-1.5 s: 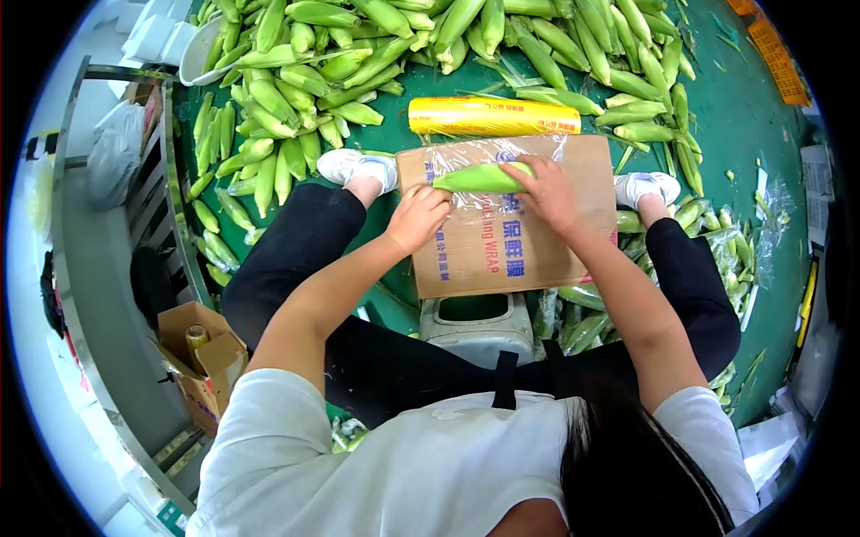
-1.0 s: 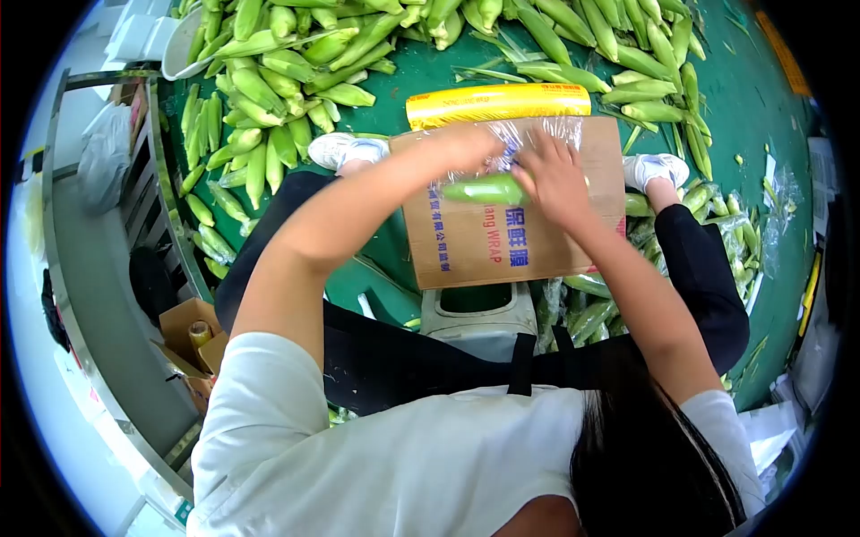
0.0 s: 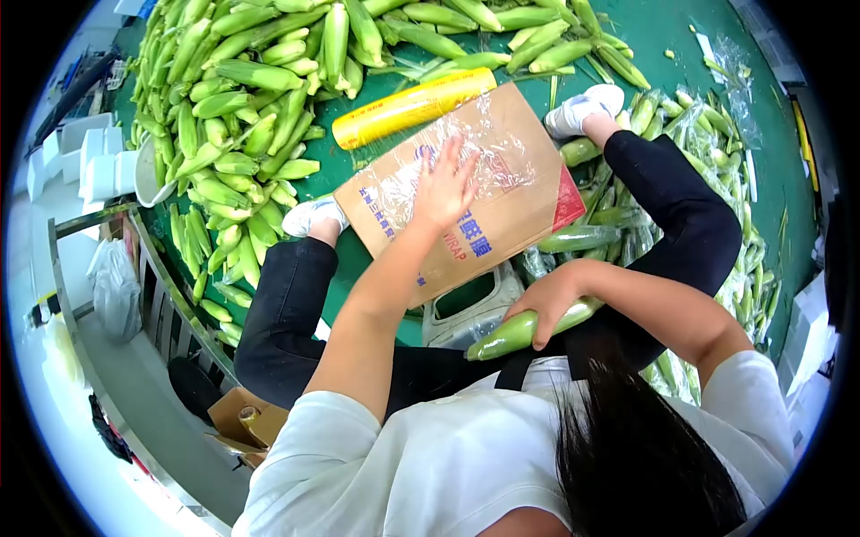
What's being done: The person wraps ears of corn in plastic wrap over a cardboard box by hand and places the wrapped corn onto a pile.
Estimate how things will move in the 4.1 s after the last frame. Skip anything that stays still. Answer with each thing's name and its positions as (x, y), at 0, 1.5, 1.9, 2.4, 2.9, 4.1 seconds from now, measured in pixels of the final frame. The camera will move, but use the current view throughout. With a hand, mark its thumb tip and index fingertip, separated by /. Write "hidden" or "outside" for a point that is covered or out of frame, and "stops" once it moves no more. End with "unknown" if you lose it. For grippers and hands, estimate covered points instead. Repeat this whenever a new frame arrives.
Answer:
green ear of corn: (537, 43) (529, 54) (465, 136) (432, 161) (433, 170) (424, 157)
left hand: (477, 189)/(480, 160) (486, 178)/(493, 158) (438, 131)/(440, 115) (382, 176)/(393, 167) (391, 179)/(398, 175) (377, 96)/(378, 82)
right hand: (538, 348)/(511, 324) (553, 67)/(557, 50) (503, 157)/(494, 90) (618, 14)/(632, 12) (503, 149)/(501, 142) (409, 159)/(402, 132)

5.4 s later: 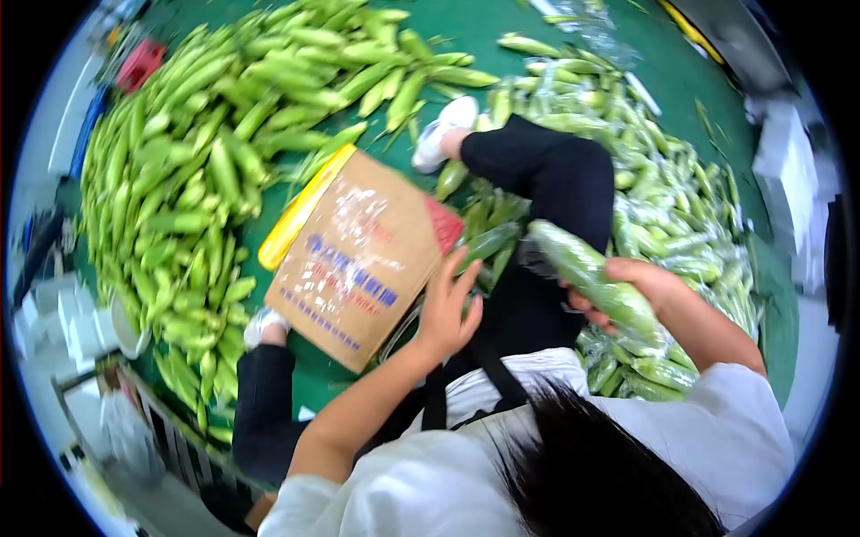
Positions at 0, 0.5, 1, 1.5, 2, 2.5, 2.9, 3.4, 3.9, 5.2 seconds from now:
green ear of corn: (595, 281) (635, 104) hidden hidden hidden hidden hidden hidden hidden hidden
green ear of corn: (404, 98) (404, 98) (404, 98) (320, 161) (318, 256) (309, 263) (343, 283) (313, 241) (378, 297) (647, 142)
left hand: (483, 298)/(486, 269) (416, 191)/(401, 156) (456, 284)/(466, 257) (308, 217)/(303, 181) (325, 270)/(306, 245) (323, 301)/(316, 295) (319, 307)/(316, 305) (273, 202)/(269, 186) (371, 238)/(369, 212) (398, 232)/(388, 201)
right hand: (603, 262)/(563, 292) (620, 139)/(636, 121) (397, 94)/(418, 96) (359, 171)/(348, 137) (353, 197)/(356, 200) (335, 257)/(299, 252) (362, 272)/(336, 265) (311, 247)/(295, 243) (390, 313)/(377, 314) (636, 151)/(653, 139)

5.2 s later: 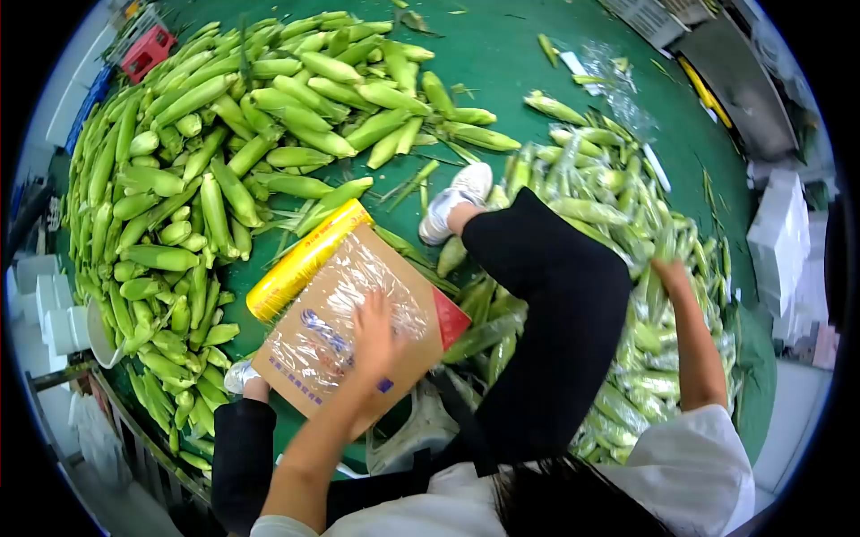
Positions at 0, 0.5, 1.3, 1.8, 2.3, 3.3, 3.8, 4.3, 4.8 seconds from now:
green ear of corn: (481, 137) (462, 131) (332, 321) (313, 346) (338, 371) (399, 429) (466, 413) (610, 158) hidden
left hand: (403, 327)/(395, 294) (442, 366)/(445, 348) (342, 349)/(319, 318) (337, 357)/(326, 335) (316, 400)/(314, 398) (348, 313)/(344, 286) (427, 421)/(428, 398) (368, 327)/(357, 302) (438, 388)/(451, 359)
right hand: (653, 253)/(670, 239) (472, 149)/(479, 125) (428, 221)/(441, 191) (331, 345)/(331, 332) (361, 368)/(331, 357) (404, 437)/(390, 427) (455, 427)/(443, 404) (601, 191)/(613, 165) (436, 111)/(437, 89)

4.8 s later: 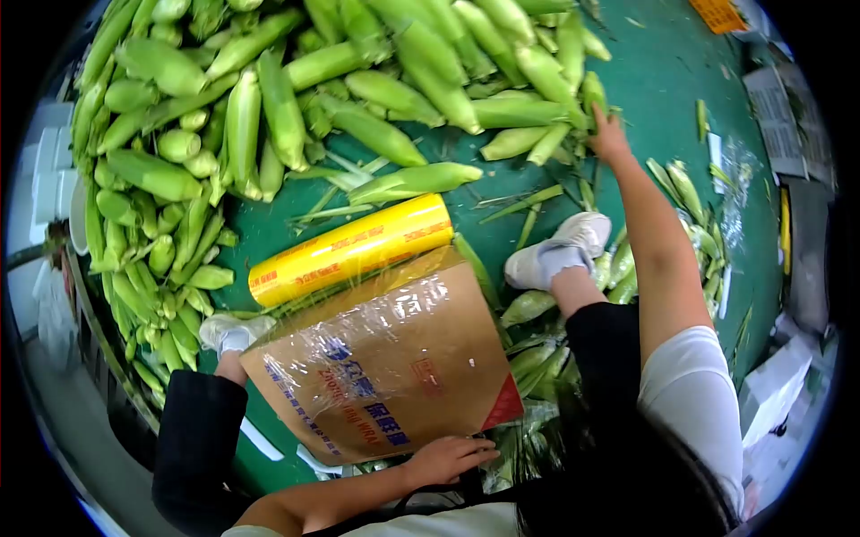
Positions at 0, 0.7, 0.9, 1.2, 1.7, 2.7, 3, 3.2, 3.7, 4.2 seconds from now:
green ear of corn: (594, 97) (391, 438) (369, 464) (381, 478) (395, 511) (349, 380) (354, 380) (328, 392) (359, 424) (325, 355)
left hand: (461, 472)/(490, 453) (400, 465)/(395, 419) (383, 494)/(367, 451) (411, 509)/(371, 468) (370, 525)/(414, 490) (355, 394)/(341, 366) (356, 393)/(347, 369) (349, 417)/(345, 406) (305, 440)/(304, 434) (254, 327)/(235, 254)
right hand: (589, 129)/(602, 104) (440, 475)/(445, 419) (400, 493)/(404, 466) (429, 492)/(422, 476) (483, 474)/(467, 438) (451, 387)/(475, 379) (410, 411)/(420, 404) (361, 401)/(341, 388) (395, 424)/(355, 417) (304, 359)/(298, 317)

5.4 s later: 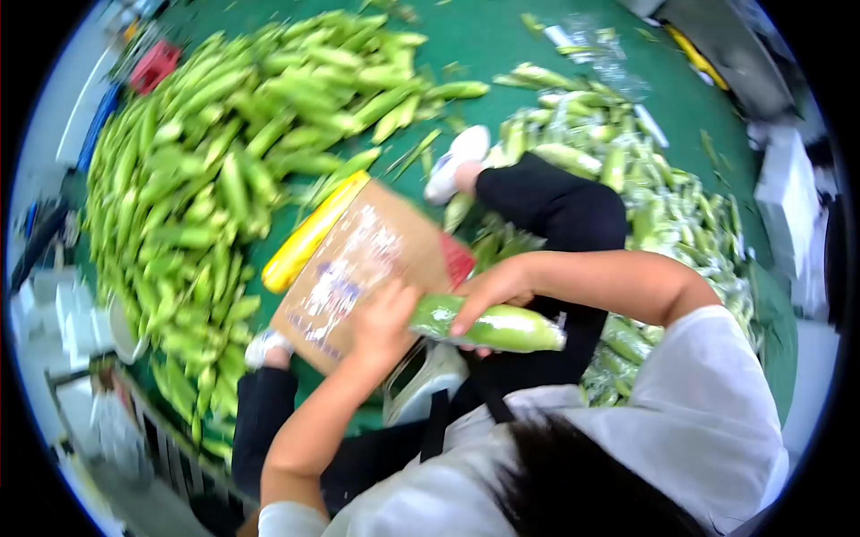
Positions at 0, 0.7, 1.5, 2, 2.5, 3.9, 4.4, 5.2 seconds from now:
green ear of corn: (458, 90) (458, 90) (432, 258) (369, 254) (384, 257) (388, 287) (500, 332) (683, 249)
left hand: (417, 322)/(425, 287) (455, 347)/(473, 329) (367, 271)/(354, 239) (324, 302)/(303, 278) (342, 310)/(326, 282) (341, 254)/(343, 237) (424, 335)/(414, 302) (425, 275)/(421, 252)
right hand: (459, 331)/(454, 332) (489, 88)/(486, 72) (391, 221)/(373, 203) (378, 262)/(396, 251) (344, 279)/(333, 269) (350, 310)/(330, 297) (430, 349)/(429, 365) (652, 249)/(674, 237)

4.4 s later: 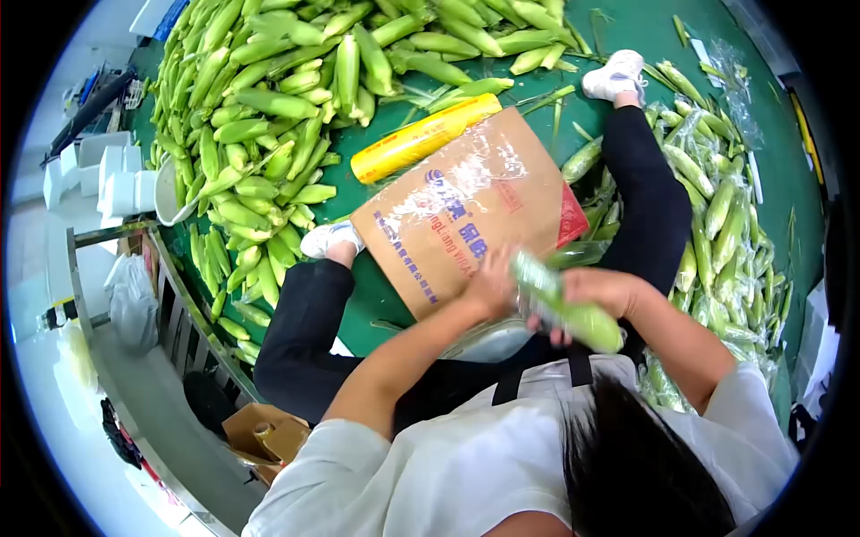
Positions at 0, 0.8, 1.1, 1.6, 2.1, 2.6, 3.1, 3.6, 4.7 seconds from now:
green ear of corn: (567, 303) (743, 302) hidden hidden hidden hidden hidden hidden hidden
green ear of corn: (473, 91) (473, 91) (473, 91) (468, 70) (481, 237) (470, 209) (433, 176) (417, 171) (432, 170)
left hand: (518, 281)/(521, 244) (545, 222)/(549, 197) (541, 299)/(563, 284) (431, 150)/(430, 128) (450, 196)/(485, 237) (451, 251)/(441, 220) (414, 204)/(408, 171) (417, 226)/(404, 206) (386, 108)/(376, 95)
right hand: (559, 302)/(538, 316) (731, 292)/(750, 292) (599, 84)/(599, 63) (507, 74)/(488, 46) (502, 207)/(491, 204) (632, 68)/(643, 50) (515, 165)/(518, 174) (456, 171)/(426, 149) (433, 187)/(412, 165)

